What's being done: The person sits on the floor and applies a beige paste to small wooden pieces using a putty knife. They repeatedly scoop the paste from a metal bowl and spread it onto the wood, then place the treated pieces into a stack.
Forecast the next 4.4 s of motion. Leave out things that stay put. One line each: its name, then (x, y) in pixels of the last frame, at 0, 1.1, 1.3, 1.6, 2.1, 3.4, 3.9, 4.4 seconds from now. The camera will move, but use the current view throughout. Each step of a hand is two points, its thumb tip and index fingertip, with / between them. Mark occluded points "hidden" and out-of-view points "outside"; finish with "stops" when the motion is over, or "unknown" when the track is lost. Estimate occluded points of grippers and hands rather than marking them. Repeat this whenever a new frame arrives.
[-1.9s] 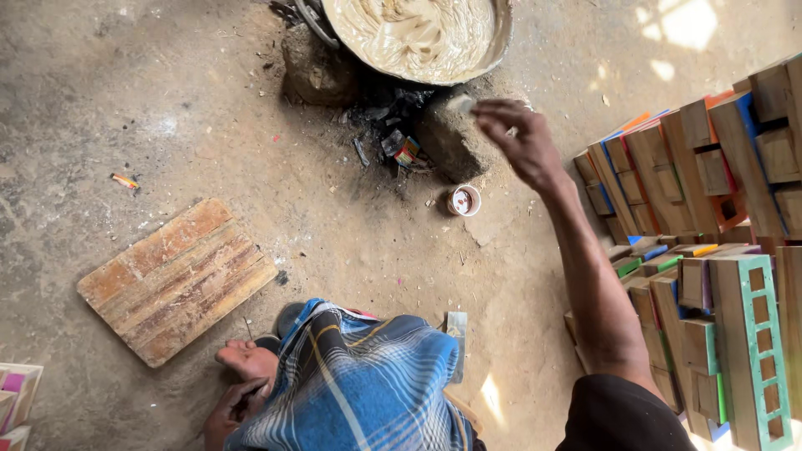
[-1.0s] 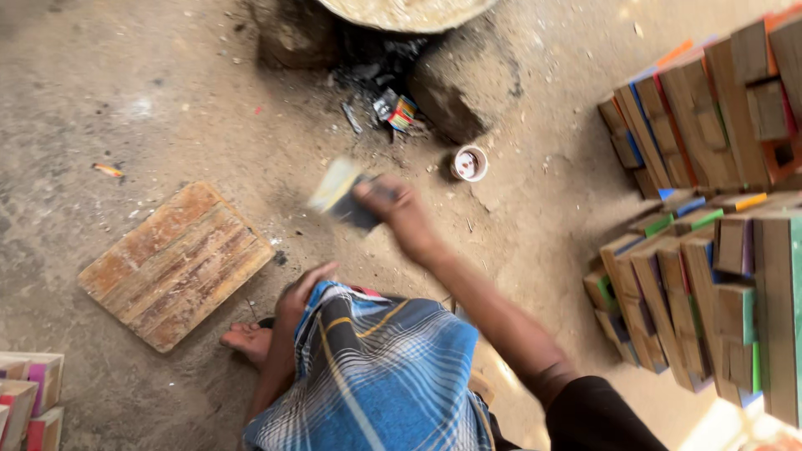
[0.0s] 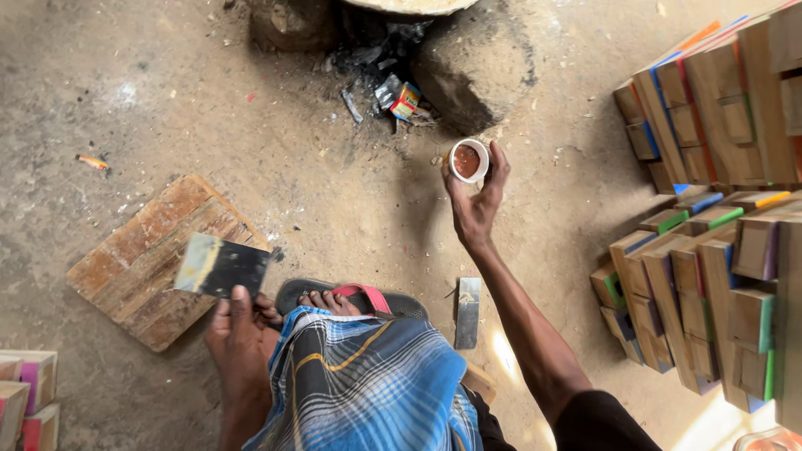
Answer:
black and steel putty scraper: (223, 267) (157, 294) (156, 302) (154, 306) (196, 302) (335, 227) outside outside
small paper cup of tea: (467, 160) (435, 290) (425, 332) (403, 199) (463, 152) (459, 181) stops
left hand: (238, 288)/(257, 300) (176, 312)/(192, 311) (175, 318)/(186, 313) (175, 321)/(183, 314) (209, 319)/(224, 319) outside unknown
right hand: (447, 176)/(493, 143) (411, 323)/(455, 260) (395, 297)/(428, 241) (385, 218)/(423, 174) (448, 164)/(482, 137) (335, 234)/(342, 215) outside outside

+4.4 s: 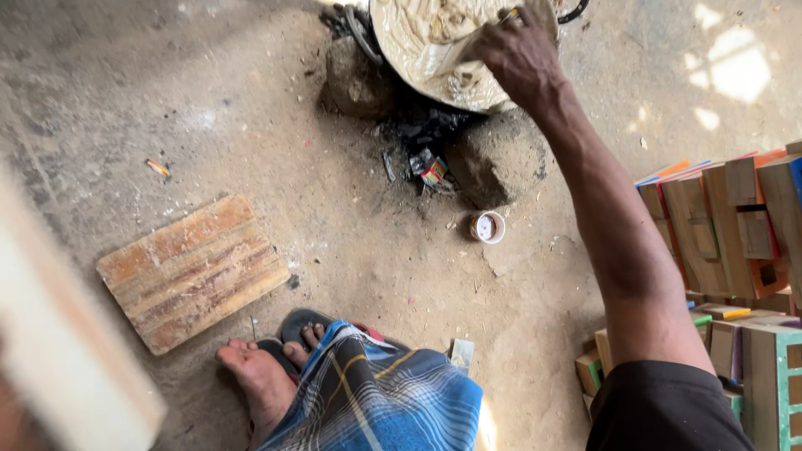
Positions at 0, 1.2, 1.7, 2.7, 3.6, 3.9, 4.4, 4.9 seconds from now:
black and steel putty scraper: (470, 50) (244, 168) (220, 143) (243, 188) (285, 296) (273, 272) (342, 290) (335, 200)
wooden box with green face: (63, 332) (244, 240) (246, 241) (242, 228) (248, 235) (248, 238) (235, 245) (225, 219)
left hand: (52, 313)/(24, 296) (249, 267)/(235, 253) (251, 268)/(236, 253) (257, 281)/(241, 259) (256, 276)/(243, 254) (257, 278)/(243, 257) (230, 273)/(235, 236) (240, 232)/(218, 224)
right hand: (478, 53)/(473, 60) (258, 159)/(242, 156) (231, 164)/(217, 153) (246, 207)/(232, 200) (309, 310)/(285, 296) (299, 295)/(277, 280) (354, 316)/(338, 299) (347, 222)/(345, 201)

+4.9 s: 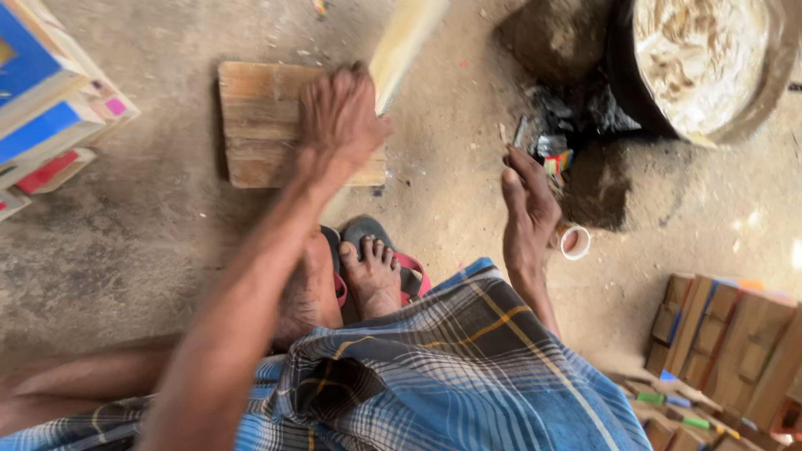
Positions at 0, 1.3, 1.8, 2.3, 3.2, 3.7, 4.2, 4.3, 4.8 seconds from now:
black and steel putty scraper: (508, 145) (413, 178) (427, 184) (434, 236) (709, 60) (755, 42) (419, 37) (395, 29) outside
wooden box with green face: (376, 94) (384, 110) (384, 118) (385, 123) (375, 75) (372, 97) (371, 103) stops
left hand: (381, 115)/(365, 94) (372, 149)/(365, 123) (376, 150)/(369, 123) (374, 145)/(367, 117) (382, 143)/(371, 105) (370, 128)/(361, 107) (363, 148)/(355, 124) stops
right hand: (508, 174)/(512, 152) (408, 201)/(396, 180) (424, 215)/(417, 193) (436, 260)/(426, 236) (727, 69)/(712, 79) outside/(764, 36) (430, 73)/(423, 49) (407, 66)/(395, 39) (390, 11)/(392, 9)

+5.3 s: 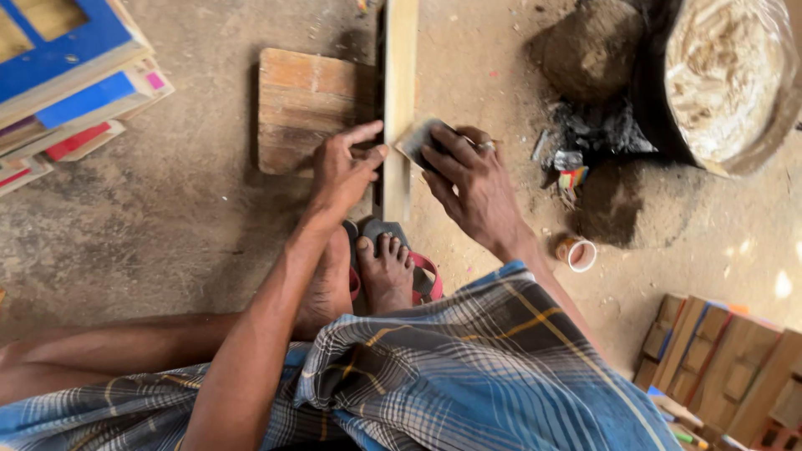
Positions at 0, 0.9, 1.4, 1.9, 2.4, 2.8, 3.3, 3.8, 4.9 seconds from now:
black and steel putty scraper: (425, 145) (446, 234) (520, 160) (415, 31) outside (428, 192) (453, 177) (437, 237) (699, 73)
wooden box with green face: (397, 103) (400, 111) (387, 95) (396, 105) (392, 102) (395, 104) (396, 109) (396, 116) (380, 86)
left hand: (385, 149)/(380, 122) (377, 137)/(395, 102) (388, 108)/(388, 76) (389, 128)/(384, 106) (386, 127)/(380, 105) (388, 131)/(383, 109) (388, 131)/(382, 110) (387, 127)/(380, 98) (385, 118)/(404, 55)
right hand: (423, 182)/(421, 156) (436, 266)/(430, 238) (518, 188)/(522, 164) (419, 68)/(414, 44) (407, 16)/outside (429, 215)/(417, 191) (450, 213)/(443, 187) (429, 265)/(432, 245) (711, 93)/(695, 97)

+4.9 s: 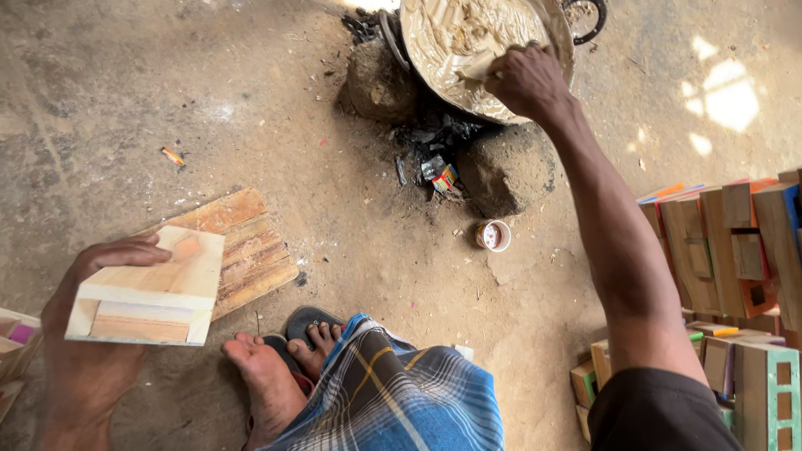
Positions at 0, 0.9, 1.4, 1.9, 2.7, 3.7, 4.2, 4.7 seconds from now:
black and steel putty scraper: (482, 69) (278, 276) (208, 259) (323, 261) (236, 246) (366, 261) (352, 259) (319, 269)
wooden box with green face: (153, 286) (229, 264) (237, 265) (211, 260) (203, 267) (191, 215) (211, 241) (251, 268)
left hand: (181, 299)/(154, 256) (242, 253)/(227, 241) (236, 253)/(223, 208) (205, 279)/(182, 238) (240, 306)/(152, 256) (218, 241)/(175, 232) (233, 289)/(247, 254) (225, 279)/(240, 232)
right hand: (500, 79)/(495, 86) (324, 311)/(291, 302) (268, 306)/(224, 277) (337, 306)/(319, 273) (247, 288)/(227, 244) (389, 267)/(373, 249) (386, 252)/(345, 254) (361, 328)/(340, 288)

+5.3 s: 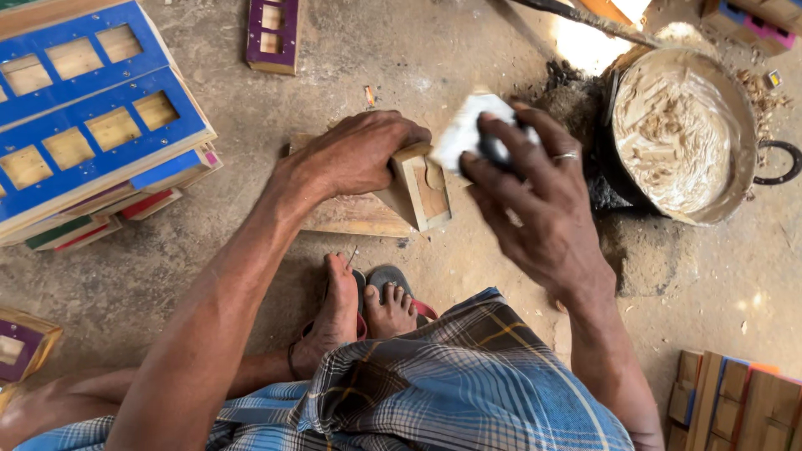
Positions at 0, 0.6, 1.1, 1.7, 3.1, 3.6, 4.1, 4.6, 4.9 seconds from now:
black and steel putty scraper: (476, 135) (491, 203) (429, 183) (442, 212) (523, 189) (499, 213) (496, 235) (518, 231) (572, 228)
wooden box with green face: (409, 185) (383, 157) (375, 171) (385, 160) outside outside outside stops
longer wooden box with green face: hidden hidden hidden hidden outside outside outside (123, 114) (282, 116)
left hand: (384, 173)/(421, 149) (353, 184)/(367, 124) (370, 223)/(358, 173) (385, 213)/(372, 168) outside outside outside (48, 162)/(86, 140) (230, 131)/(249, 117)
right hand: (464, 185)/(457, 157) (480, 246)/(486, 210) (435, 233)/(429, 198) (432, 243)/(431, 206) (536, 214)/(537, 201) (512, 240)/(514, 227) (503, 264)/(507, 249) (523, 257)/(528, 241) (587, 246)/(586, 228)

